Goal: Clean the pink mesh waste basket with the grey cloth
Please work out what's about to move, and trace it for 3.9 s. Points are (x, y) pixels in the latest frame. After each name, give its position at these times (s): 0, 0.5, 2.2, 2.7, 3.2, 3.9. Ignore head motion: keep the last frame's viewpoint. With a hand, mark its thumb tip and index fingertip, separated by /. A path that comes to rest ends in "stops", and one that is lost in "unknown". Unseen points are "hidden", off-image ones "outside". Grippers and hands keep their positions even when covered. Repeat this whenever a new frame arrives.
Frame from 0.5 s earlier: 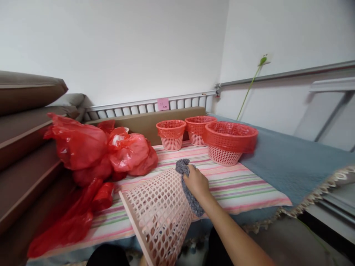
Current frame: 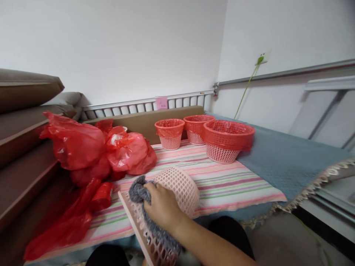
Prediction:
pink mesh waste basket: hidden (158, 213) hidden hidden hidden (167, 210)
grey cloth: (148, 211) (188, 184) (169, 196) (144, 210) (195, 188) (135, 215)
right hand: (149, 199)/(146, 187) (185, 171)/(187, 165) (164, 181)/(163, 175) (144, 197)/(144, 188) (191, 173)/(192, 167) (132, 207)/(133, 193)

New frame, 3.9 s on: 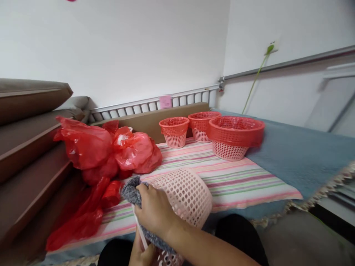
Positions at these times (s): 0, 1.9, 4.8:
pink mesh waste basket: (173, 207) (176, 209) (172, 197)
grey cloth: (142, 211) (205, 189) (167, 211)
left hand: (161, 230)/(151, 209) (159, 224)/(146, 206) (181, 206)/(186, 196)
right hand: (139, 203)/(140, 191) (200, 173)/(200, 166) (173, 217)/(164, 201)

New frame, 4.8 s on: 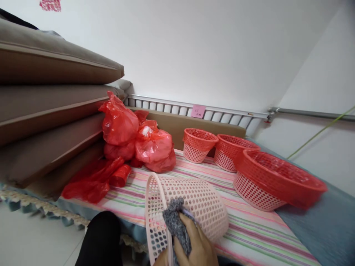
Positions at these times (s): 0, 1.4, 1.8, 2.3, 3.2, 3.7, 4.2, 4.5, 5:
pink mesh waste basket: (186, 213) hidden (200, 229) (197, 227) (197, 231) (188, 232) (188, 225) (189, 221) (191, 218)
grey cloth: (177, 224) (178, 202) (187, 217) (185, 214) (187, 227) (181, 205) (181, 193) (188, 187) (181, 203)
right hand: (182, 234)/(176, 212) (174, 180)/(172, 174) (184, 197)/(182, 187) (181, 187)/(179, 179) (185, 221)/(182, 207) (173, 181)/(171, 180) (171, 177)/(172, 170) (186, 189)/(187, 163) (183, 212)/(181, 185)

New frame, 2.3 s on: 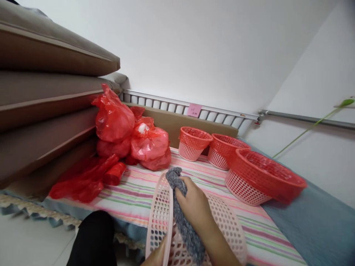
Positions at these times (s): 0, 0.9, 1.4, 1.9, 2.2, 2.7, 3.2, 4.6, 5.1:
pink mesh waste basket: (195, 225) (196, 230) (186, 231) (187, 224) (188, 220) (189, 217) (183, 223) (205, 232) (217, 224)
grey cloth: (183, 213) (186, 226) (178, 204) (178, 192) (187, 187) (179, 202) (166, 180) (178, 184) (202, 195)
left hand: (182, 264)/(191, 232) outside/(183, 208) outside/(179, 215) unknown
right hand: (179, 186)/(177, 178) (184, 221)/(180, 206) (171, 180)/(168, 179) (169, 176)/(169, 168) (185, 189)/(186, 162) (181, 211)/(179, 184) (167, 183)/(163, 166) (178, 186)/(176, 172) (201, 204)/(201, 188)

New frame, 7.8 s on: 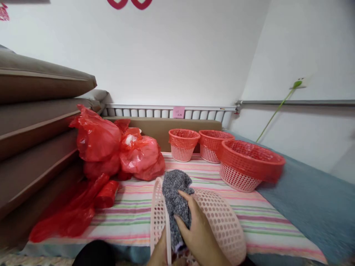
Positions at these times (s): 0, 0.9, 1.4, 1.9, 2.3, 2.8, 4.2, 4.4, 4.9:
pink mesh waste basket: (197, 225) (197, 233) (199, 235) (197, 232) (196, 230) (197, 231) (199, 225) (198, 228) (191, 227)
grey cloth: (177, 202) (165, 187) (177, 202) (161, 185) (176, 184) (179, 203) (178, 185) (176, 199) (165, 185)
left hand: (180, 254)/(181, 222) (177, 254)/(179, 224) (182, 259)/(185, 233) unknown
right hand: (182, 217)/(178, 195) (167, 192)/(165, 177) (182, 211)/(177, 192) (163, 189)/(160, 177) (175, 188)/(174, 174) (182, 221)/(179, 187) (177, 195)/(178, 177) (176, 208)/(176, 186) (170, 192)/(165, 173)

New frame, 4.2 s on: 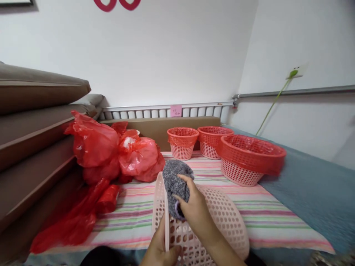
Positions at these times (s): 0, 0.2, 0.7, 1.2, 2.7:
pink mesh waste basket: (200, 225) (199, 228) (193, 228) (197, 227) (203, 242)
grey cloth: (177, 185) (176, 199) (165, 186) (168, 184) (194, 205)
left hand: (182, 244)/(177, 208) (181, 254)/(177, 217) (174, 258)/(179, 228) (177, 238)/(166, 207) (167, 265)/(159, 224)
right hand: (177, 196)/(177, 176) (177, 209)/(175, 186) (170, 193)/(163, 174) (173, 197)/(167, 176) (187, 194)/(193, 198)

